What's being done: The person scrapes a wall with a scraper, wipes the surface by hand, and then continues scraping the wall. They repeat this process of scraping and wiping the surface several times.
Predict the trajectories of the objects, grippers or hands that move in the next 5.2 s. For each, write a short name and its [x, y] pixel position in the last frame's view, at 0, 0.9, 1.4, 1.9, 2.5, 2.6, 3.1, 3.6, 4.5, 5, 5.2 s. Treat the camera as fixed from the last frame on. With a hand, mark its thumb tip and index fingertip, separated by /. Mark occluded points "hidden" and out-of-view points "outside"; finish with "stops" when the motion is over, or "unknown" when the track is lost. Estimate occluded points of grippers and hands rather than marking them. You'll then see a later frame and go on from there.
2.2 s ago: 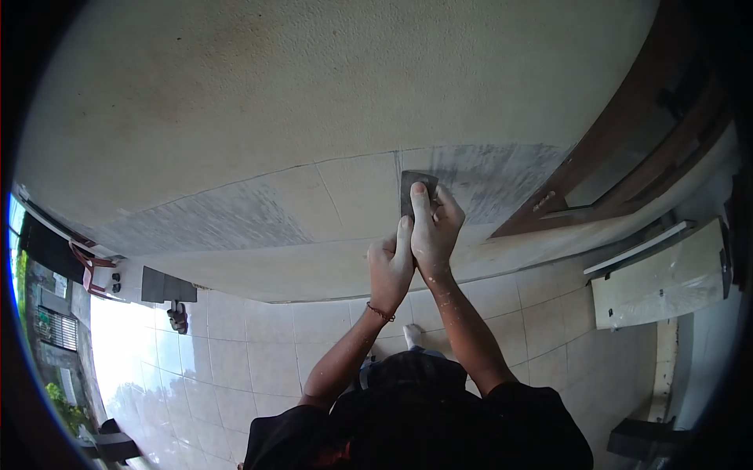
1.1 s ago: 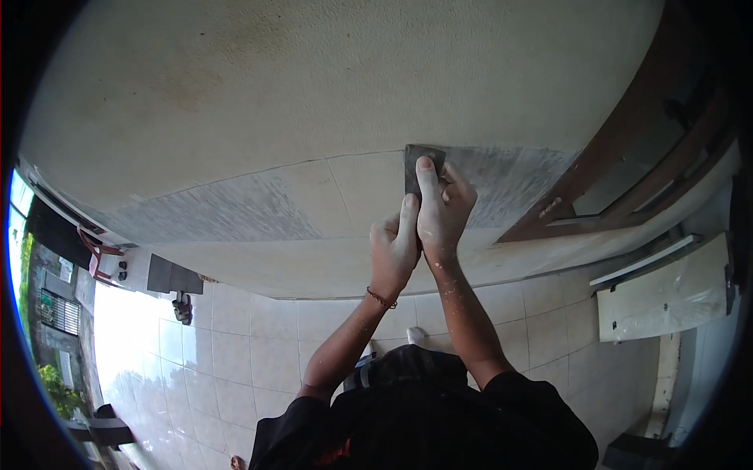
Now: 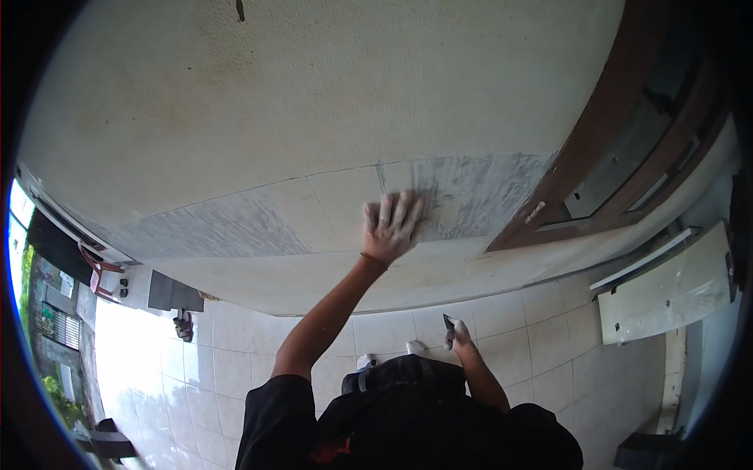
metal scraper: [449, 329] [425, 273] [418, 266] [416, 266] [419, 264] [419, 260] [419, 260] [420, 246] [420, 253] [417, 264] [416, 267]
left hand: [422, 223]/[416, 198] [418, 261]/[419, 267] [413, 257]/[414, 268] [411, 259]/[411, 268] [413, 254]/[414, 265] [413, 252]/[415, 264] [414, 252]/[416, 262] [412, 234]/[415, 247] [414, 246]/[415, 256] [411, 258]/[411, 268] [411, 260]/[410, 269]
right hand: [448, 320]/[447, 326] [430, 254]/[431, 265] [425, 248]/[423, 259] [425, 248]/[421, 261] [427, 245]/[421, 256] [428, 240]/[422, 252] [427, 239]/[422, 250] [429, 221]/[425, 236] [427, 234]/[424, 250] [424, 243]/[421, 256] [422, 249]/[419, 261]

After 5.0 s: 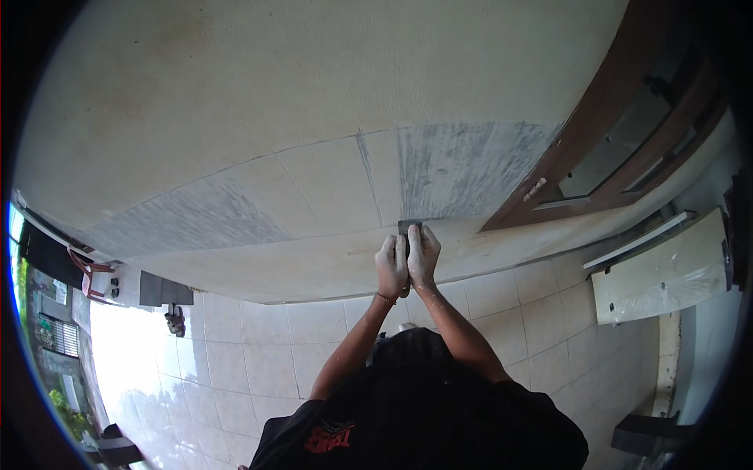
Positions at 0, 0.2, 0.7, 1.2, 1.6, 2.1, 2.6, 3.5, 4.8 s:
left hand: [400, 241]/[401, 252] [400, 242]/[400, 253] [398, 237]/[399, 248] [399, 229]/[399, 240] [399, 232]/[398, 242] [396, 235]/[397, 246] [396, 226]/[399, 239] [398, 237]/[399, 249] [400, 225]/[400, 236]
right hand: [415, 224]/[411, 239] [412, 230]/[409, 243] [412, 225]/[407, 237] [413, 217]/[408, 232] [412, 220]/[411, 238] [409, 220]/[406, 236] [412, 210]/[408, 227] [410, 224]/[409, 241] [415, 209]/[407, 223]

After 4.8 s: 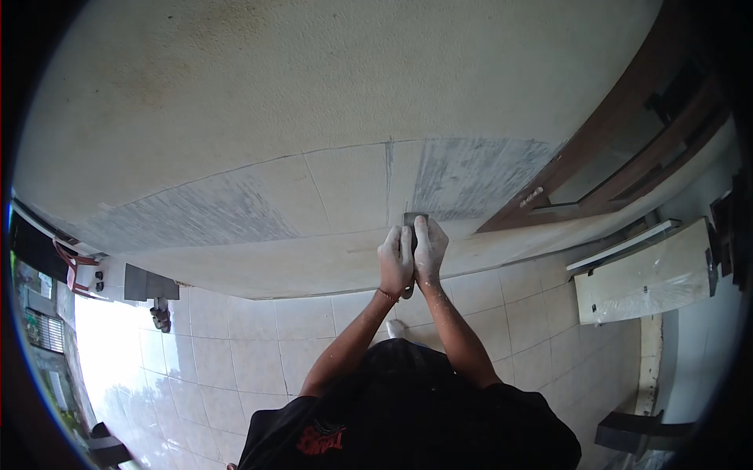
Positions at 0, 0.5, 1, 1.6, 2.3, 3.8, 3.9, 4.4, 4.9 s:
metal scraper: [413, 243] [416, 247] [415, 241] [418, 227] [422, 218] [416, 239] [423, 224] stops
left hand: [408, 227]/[408, 238] [409, 229]/[411, 241] [409, 225]/[408, 238] [411, 212]/[410, 226] [414, 196]/[413, 213] [410, 229]/[408, 238] [415, 211]/[412, 223] [410, 212]/[409, 227] [412, 208]/[409, 220]
right hand: [423, 212]/[415, 225] [423, 216]/[421, 235] [424, 212]/[418, 230] [428, 194]/[423, 218] [433, 182]/[429, 208] [426, 211]/[419, 230] [432, 196]/[426, 218] [427, 199]/[422, 220] [432, 195]/[425, 216]

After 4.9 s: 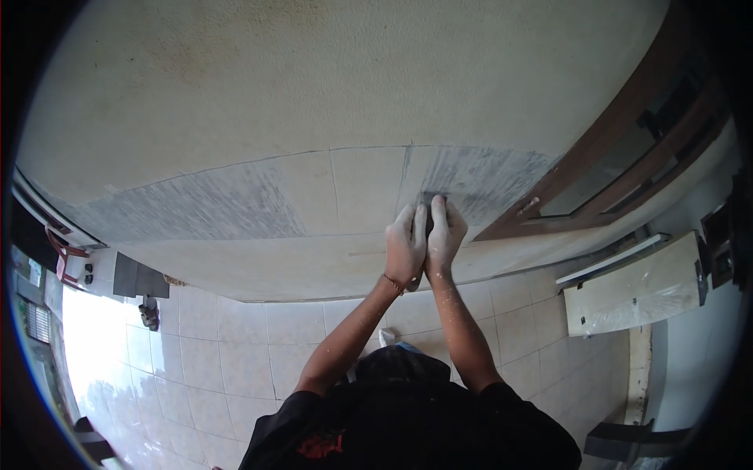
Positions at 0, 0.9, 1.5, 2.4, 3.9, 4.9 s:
metal scraper: [428, 226] [437, 205] [443, 196] [441, 207] hidden [451, 242]
left hand: [422, 210]/[418, 221] [431, 185]/[427, 200] [434, 174]/[432, 191] [434, 182]/[433, 199] [467, 202]/[448, 182] [448, 226]/[445, 236]
right hand: [440, 199]/[432, 219] [449, 170]/[443, 194] [454, 159]/[442, 181] [454, 169]/[442, 187] [487, 411]/[483, 414] [460, 205]/[459, 212]

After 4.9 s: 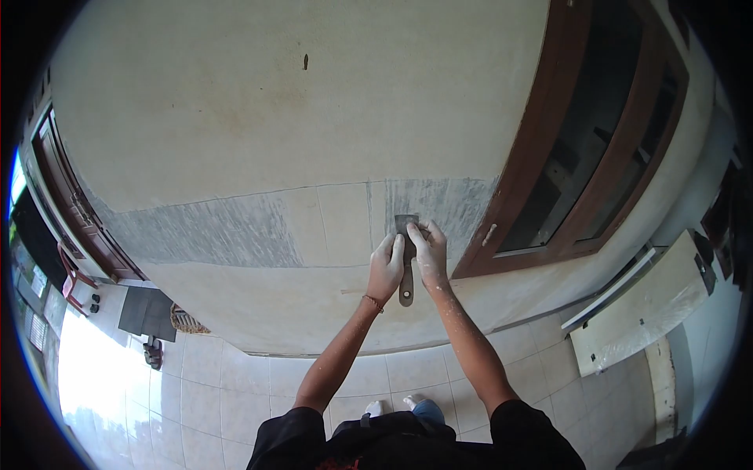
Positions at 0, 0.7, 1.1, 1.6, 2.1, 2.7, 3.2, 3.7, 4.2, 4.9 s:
metal scraper: [407, 253] [399, 249] [400, 242] [402, 223] [397, 235] [393, 222] [445, 375] hidden hidden [451, 379]
left hand: [400, 238]/[402, 249] [393, 237]/[395, 247] [394, 228]/[397, 237] [395, 204]/[401, 216] [391, 217]/[393, 230] [387, 208]/[388, 220] [294, 258]/[286, 258] [265, 239]/[243, 224] [250, 219]/[228, 201] [318, 366]/[321, 368]
right hand: [412, 224]/[412, 230] [404, 224]/[403, 232] [407, 214]/[405, 222] [408, 192]/[405, 201] [402, 199]/[401, 209] [400, 193]/[399, 206] [447, 363]/[446, 367] [467, 421]/[470, 424] [475, 404]/[474, 407] [457, 365]/[454, 369]

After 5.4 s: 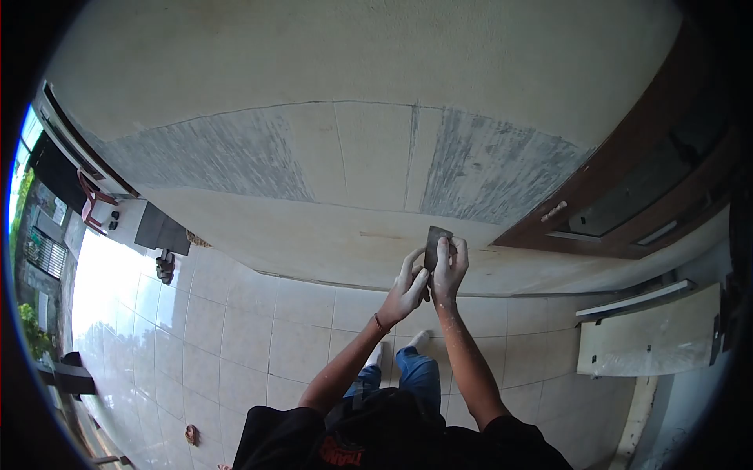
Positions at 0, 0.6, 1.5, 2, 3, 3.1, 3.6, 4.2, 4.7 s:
metal scraper: [432, 255] [414, 239] [416, 236] [417, 234] [420, 232] [416, 239] [416, 241] [421, 232] [422, 236]
left hand: [425, 272]/[424, 251] [408, 254]/[405, 229] [409, 251]/[406, 225] [408, 248]/[407, 223] [414, 246]/[412, 230] [412, 250]/[408, 233] [413, 255]/[408, 241] [418, 246]/[412, 232] [419, 252]/[414, 240]
right hand: [445, 240]/[443, 242] [427, 225]/[422, 232] [429, 220]/[426, 232] [430, 216]/[424, 226] [431, 212]/[426, 224] [428, 221]/[424, 233] [423, 224]/[417, 235] [427, 214]/[422, 224] [427, 220]/[423, 231]

